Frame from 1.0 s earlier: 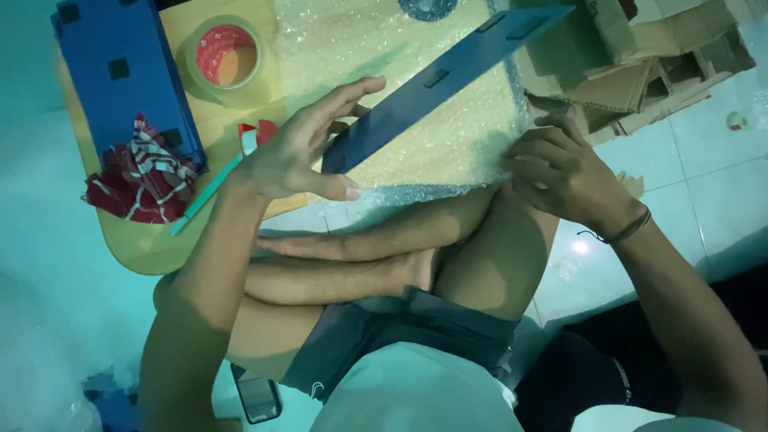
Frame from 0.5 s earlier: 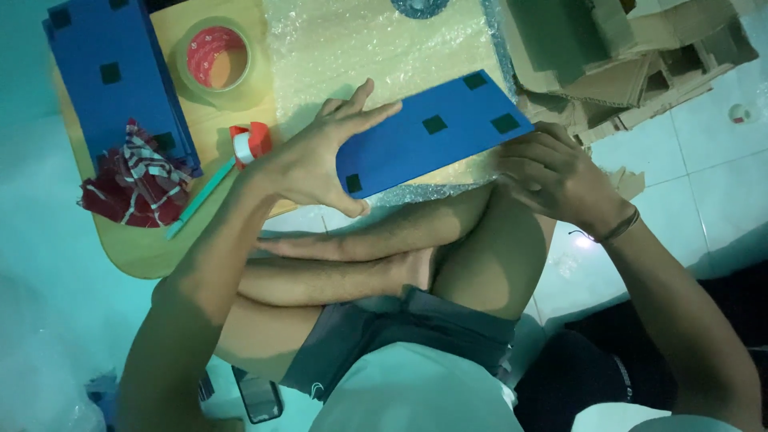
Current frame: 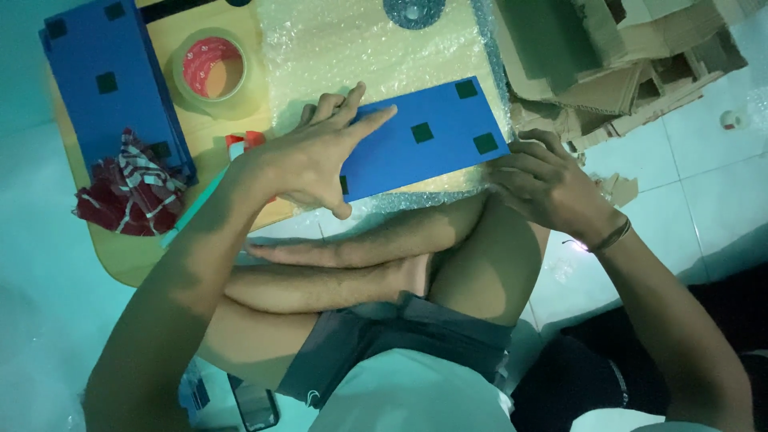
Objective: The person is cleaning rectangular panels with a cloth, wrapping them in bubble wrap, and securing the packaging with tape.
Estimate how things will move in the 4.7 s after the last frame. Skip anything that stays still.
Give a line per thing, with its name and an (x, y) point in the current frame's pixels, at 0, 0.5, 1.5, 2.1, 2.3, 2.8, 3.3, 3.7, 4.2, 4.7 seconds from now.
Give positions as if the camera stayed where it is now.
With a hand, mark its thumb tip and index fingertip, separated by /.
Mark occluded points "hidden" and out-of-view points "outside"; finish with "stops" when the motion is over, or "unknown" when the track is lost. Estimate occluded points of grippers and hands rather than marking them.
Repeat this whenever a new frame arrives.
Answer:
blue rectangular panel with black squares: (414, 137) (410, 136) (408, 136) (403, 131) (403, 129) (405, 129) (384, 125) stops
clear bubble wrap sheet: (384, 82) (386, 80) (382, 82) (379, 79) (378, 77) (382, 80) (381, 81) (375, 80) (369, 77) (366, 72)
left hand: (336, 215)/(388, 111) (318, 208)/(391, 125) (321, 209)/(388, 122) (314, 208)/(382, 117) (315, 209)/(379, 117) (323, 215)/(368, 125) (341, 222)/(342, 192) (345, 197)/(346, 192) (341, 186)/(341, 186) (332, 149)/(330, 151)
right hand: (496, 188)/(488, 173) (501, 196)/(491, 180) (498, 196)/(497, 186) (501, 194)/(498, 182) (503, 193)/(500, 184) (487, 197)/(505, 168) (498, 176)/(503, 171) (482, 166)/(481, 162) (475, 170)/(483, 152) (462, 170)/(471, 164)

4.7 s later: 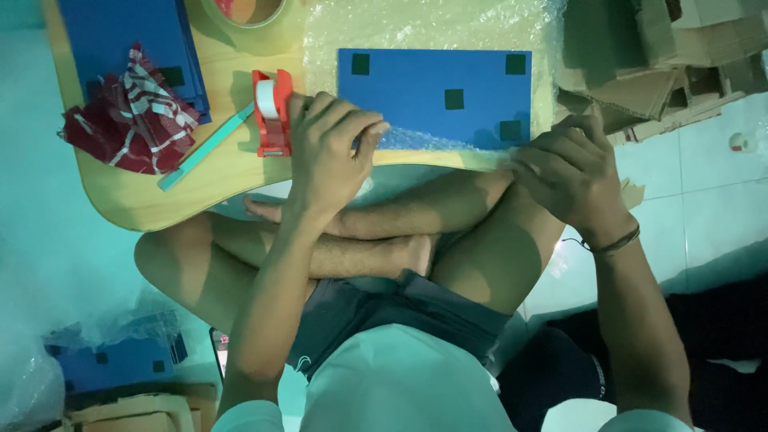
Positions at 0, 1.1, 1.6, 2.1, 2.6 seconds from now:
left hand: (389, 120)/(381, 123) (376, 129)/(377, 130) (378, 130)/(368, 122) (384, 119)/(364, 100) (383, 120)/(366, 106)
right hand: (510, 161)/(520, 156) (488, 117)/(488, 112) (490, 109)/(494, 103) (494, 110)/(498, 103) (495, 114)/(499, 105)

